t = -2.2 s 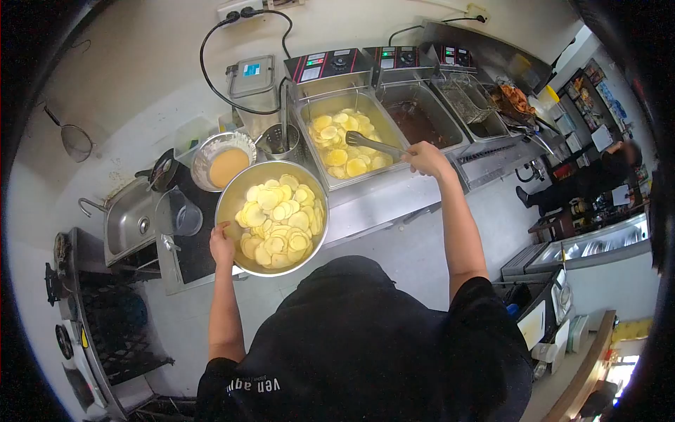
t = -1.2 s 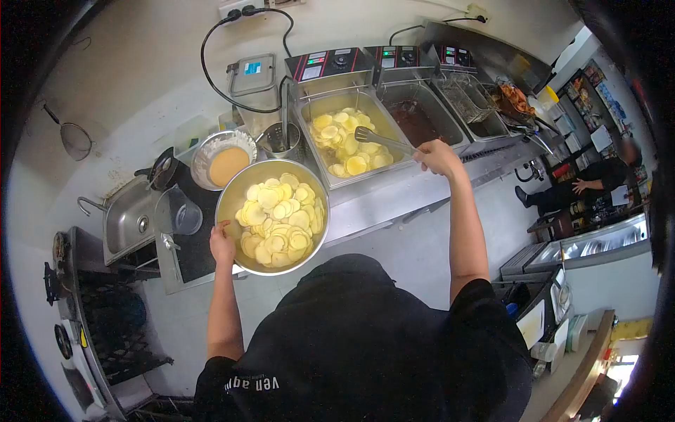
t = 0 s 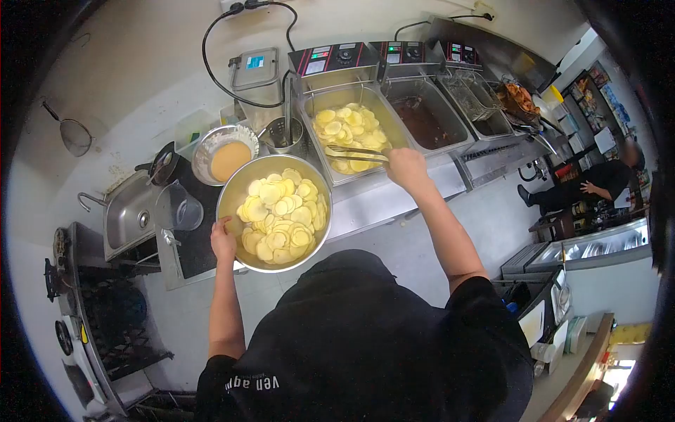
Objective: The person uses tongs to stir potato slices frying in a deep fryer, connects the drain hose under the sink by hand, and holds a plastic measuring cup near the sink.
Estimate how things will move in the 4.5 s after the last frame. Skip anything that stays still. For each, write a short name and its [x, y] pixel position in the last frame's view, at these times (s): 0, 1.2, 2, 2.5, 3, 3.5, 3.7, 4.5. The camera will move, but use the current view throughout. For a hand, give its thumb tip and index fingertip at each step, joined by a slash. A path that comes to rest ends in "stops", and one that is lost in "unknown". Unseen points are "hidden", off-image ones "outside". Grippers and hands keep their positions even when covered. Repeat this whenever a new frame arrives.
metal tongs: [358, 154] [360, 147] [362, 150] [398, 150] [394, 155] [386, 161] stops
right hand: [387, 164]/[389, 158] [394, 158]/[394, 158] [387, 156]/[393, 153] [424, 160]/[428, 157] [410, 190]/[418, 188] [396, 193]/[402, 195] stops

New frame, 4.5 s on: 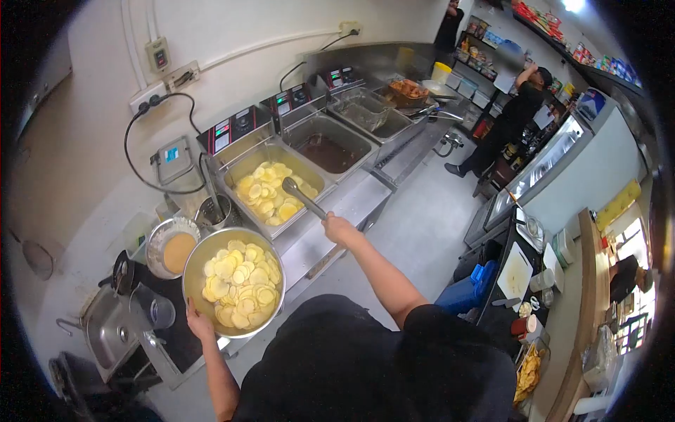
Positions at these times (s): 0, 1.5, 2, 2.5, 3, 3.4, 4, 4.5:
metal tongs: [305, 199] [305, 191] [305, 188] [301, 179] [305, 180] [303, 189] [304, 182] [297, 184]
right hand: [324, 222]/[330, 220] [331, 183]/[340, 183] [331, 180]/[340, 181] [331, 173]/[337, 174] [331, 176]/[339, 176] [328, 185]/[334, 179] [330, 180]/[331, 179] [321, 194]/[328, 189]

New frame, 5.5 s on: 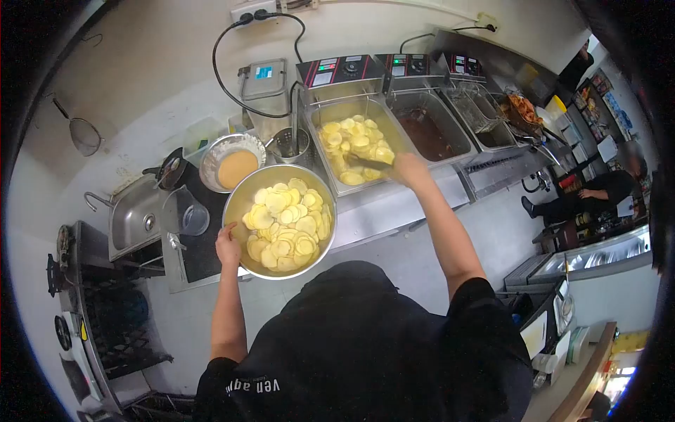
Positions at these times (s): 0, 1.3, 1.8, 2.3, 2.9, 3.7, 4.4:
metal tongs: [369, 164] [377, 144] [368, 150] [368, 140] [392, 138] [381, 169] [374, 152]
right hand: [390, 169]/[399, 166] [407, 155]/[408, 156] [399, 154]/[398, 156] [396, 145]/[397, 147] [415, 148]/[421, 144] [410, 181]/[417, 179] [395, 160]/[400, 159]

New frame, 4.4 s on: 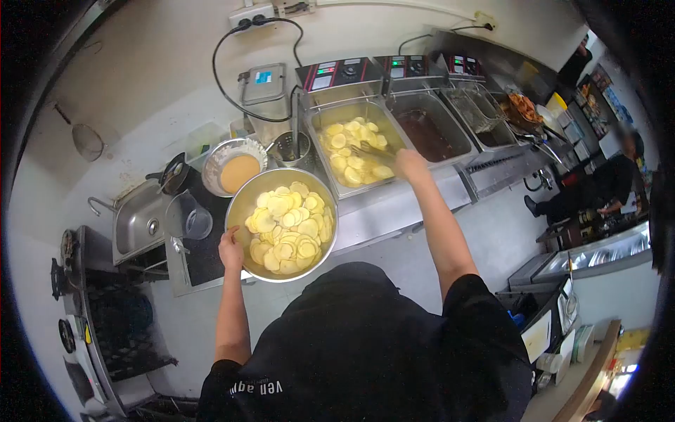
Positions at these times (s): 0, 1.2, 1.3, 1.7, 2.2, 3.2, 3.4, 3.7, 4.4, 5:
metal tongs: [374, 154] [390, 143] [398, 156] [377, 181] [375, 187] [372, 193] stops
right hand: [395, 162]/[400, 161] [406, 150]/[414, 149] [409, 164]/[418, 165] [390, 210]/[398, 212] [382, 217]/[389, 219] [374, 223]/[383, 226] stops

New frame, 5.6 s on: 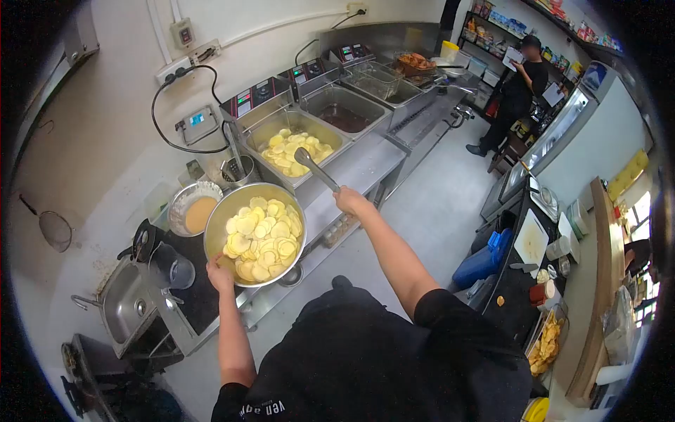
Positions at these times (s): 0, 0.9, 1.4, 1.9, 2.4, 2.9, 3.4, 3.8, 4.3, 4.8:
metal tongs: [317, 170] [313, 163] [309, 138] [291, 121] [280, 113] [291, 117] [277, 129] [279, 142] [302, 144] [302, 127]
left hand: [220, 265]/[220, 255] [217, 265]/[213, 252] [216, 266]/[213, 253] [217, 265]/[215, 253] [216, 266]/[215, 254] [217, 267]/[216, 255] [216, 267]/[214, 255] [217, 267]/[216, 255] [216, 267]/[214, 254] [216, 261]/[202, 246]
right hand: [334, 193]/[343, 196] [333, 174]/[344, 176] [326, 134]/[329, 131] [303, 108]/[304, 110] [301, 104]/[303, 106] [307, 108]/[310, 107] [289, 116]/[291, 118] [298, 136]/[299, 137] [321, 142]/[327, 139] [328, 136]/[335, 134]

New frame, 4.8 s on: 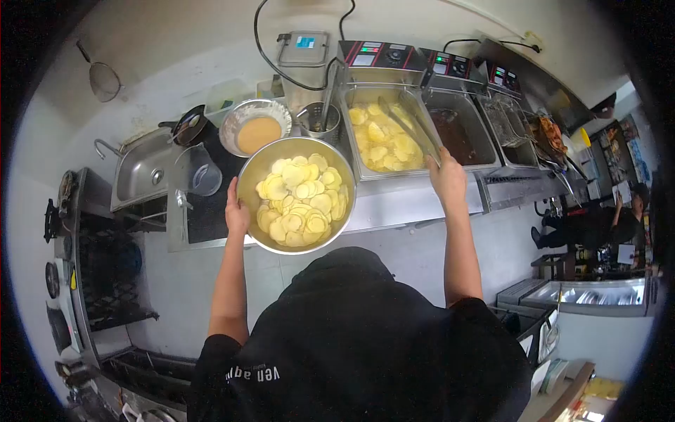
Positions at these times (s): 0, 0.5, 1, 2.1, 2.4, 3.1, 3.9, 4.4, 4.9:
metal tongs: [411, 129] [421, 167] [416, 153] [387, 146] [400, 139] [418, 130] [400, 157] [431, 152] [416, 150]
right hand: [430, 160]/[437, 162] [430, 198]/[438, 202] [438, 188]/[443, 184] [413, 167]/[412, 167] [425, 164]/[427, 165] [444, 155]/[444, 156] [433, 178]/[433, 181] [448, 177]/[454, 177] [440, 172]/[442, 171]

